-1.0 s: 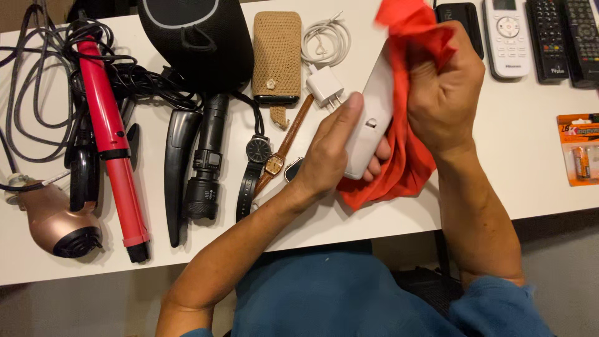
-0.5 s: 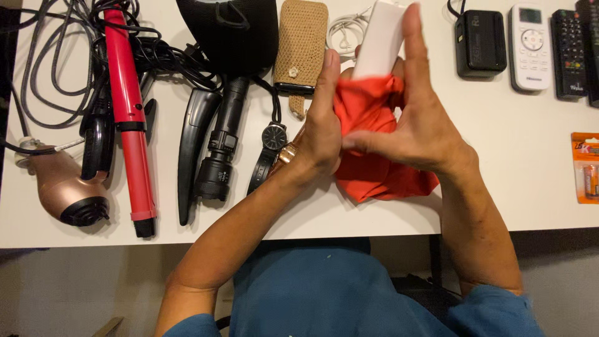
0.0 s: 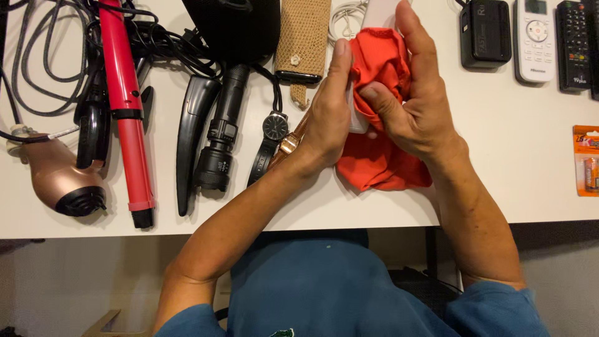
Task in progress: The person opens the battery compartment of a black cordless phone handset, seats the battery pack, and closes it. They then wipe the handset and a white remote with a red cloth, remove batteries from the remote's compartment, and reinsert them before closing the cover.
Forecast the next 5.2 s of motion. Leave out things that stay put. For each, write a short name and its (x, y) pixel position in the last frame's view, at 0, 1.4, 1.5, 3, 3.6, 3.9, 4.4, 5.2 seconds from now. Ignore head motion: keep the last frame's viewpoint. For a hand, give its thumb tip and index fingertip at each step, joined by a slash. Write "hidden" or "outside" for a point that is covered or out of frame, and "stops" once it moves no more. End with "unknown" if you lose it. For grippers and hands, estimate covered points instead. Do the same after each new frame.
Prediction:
white remote control: (372, 61) (392, 65) (391, 59) (390, 84) (402, 97) (400, 98) (395, 99) (403, 101)
red cloth: (381, 108) (388, 113) (389, 117) (394, 120) (427, 123) (420, 122) (424, 121) (416, 119)
left hand: (343, 66)/(355, 40) (345, 74)/(352, 49) (350, 80)/(357, 51) (359, 63)/(393, 78) (376, 68)/(404, 137) (372, 68)/(404, 110) (379, 68)/(412, 105) (381, 62)/(406, 107)
right hand: (362, 100)/(408, 18) (363, 106)/(421, 22) (363, 118)/(421, 16) (379, 97)/(430, 31) (452, 50)/(439, 62) (422, 69)/(429, 66) (455, 52)/(437, 59) (416, 69)/(436, 40)

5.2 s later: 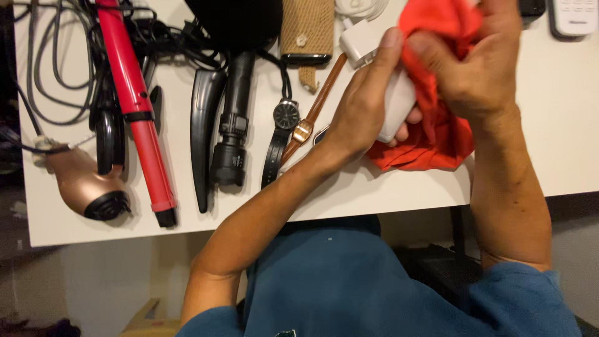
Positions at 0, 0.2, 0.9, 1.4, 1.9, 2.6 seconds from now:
white remote control: (414, 75) (420, 74) (439, 81) (448, 81) (430, 76) (428, 76)
red cloth: (431, 94) (441, 90) (465, 72) (464, 92) (458, 82) (454, 88)
left hand: (385, 32)/(418, 81) (391, 40)/(418, 99) (413, 43)/(436, 102) (446, 68)/(440, 112) (417, 48)/(430, 98) (414, 48)/(426, 105)
right hand: (427, 36)/outside (442, 18)/(456, 5) (454, 81)/outside (514, 12)/(489, 33) (477, 11)/(469, 8) outside/(477, 2)

